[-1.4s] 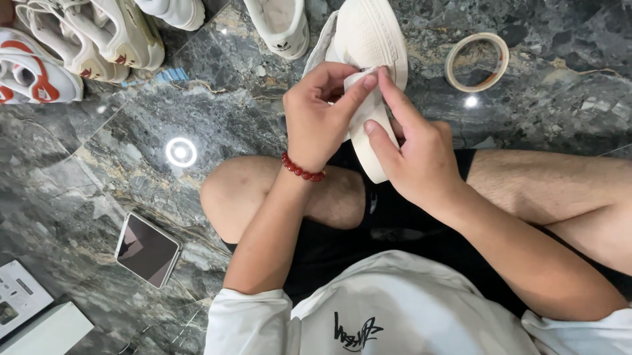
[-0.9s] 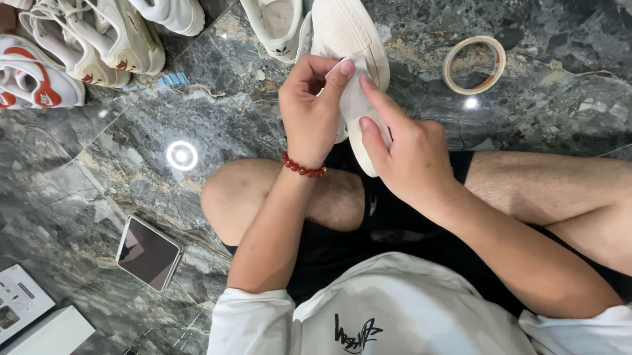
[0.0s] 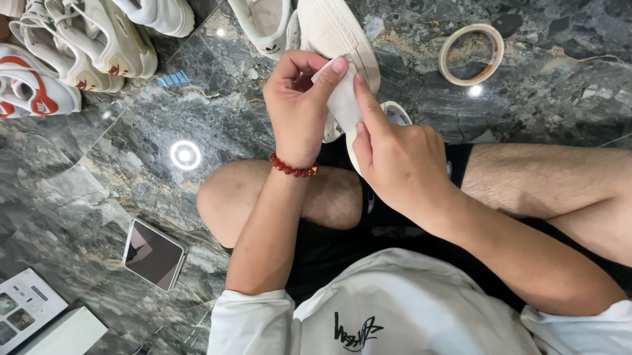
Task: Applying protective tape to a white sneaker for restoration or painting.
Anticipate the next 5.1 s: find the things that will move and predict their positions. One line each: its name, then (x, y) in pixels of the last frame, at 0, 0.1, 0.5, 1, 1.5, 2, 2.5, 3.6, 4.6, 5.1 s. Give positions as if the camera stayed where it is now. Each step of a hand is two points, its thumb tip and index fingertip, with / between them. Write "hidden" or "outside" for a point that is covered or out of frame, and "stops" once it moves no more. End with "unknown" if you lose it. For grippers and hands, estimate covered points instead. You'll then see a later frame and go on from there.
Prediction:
white sneaker with cream sole: (338, 54) (337, 55) (338, 54) (337, 55) (337, 57) (336, 55) (334, 53) (250, 265) outside (263, 344)
wide roll of white masking tape: (381, 136) (388, 133) (381, 135) (376, 139) (401, 133) (383, 132) (384, 122) (305, 314) outside outside
left hand: (339, 64)/(327, 68) (339, 64)/(326, 68) (343, 65)/(327, 66) (341, 63)/(328, 66) (340, 67)/(328, 65) (337, 64)/(324, 66) (333, 54)/(323, 66) (215, 247)/(216, 257) outside (218, 335)/(224, 335)
right hand: (357, 130)/(356, 76) (358, 131)/(355, 81) (357, 126)/(349, 76) (360, 125)/(357, 74) (362, 142)/(354, 90) (362, 126)/(352, 74) (358, 128)/(350, 72) (280, 309)/(240, 250) outside outside/(243, 340)

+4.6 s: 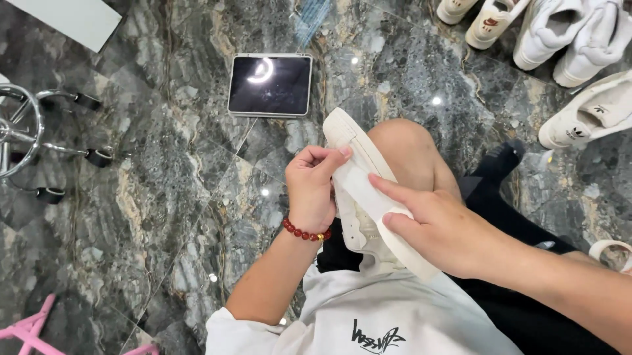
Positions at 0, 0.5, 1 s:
white sneaker with cream sole: (367, 192) (369, 184) (411, 155)
wide roll of white masking tape: (413, 245) (402, 238) (481, 238)
left hand: (344, 151)/(337, 156) (350, 140)/(343, 144) (411, 106)/(394, 101)
right hand: (387, 216)/(368, 173) (378, 207)/(369, 165) (453, 276)/(515, 199)

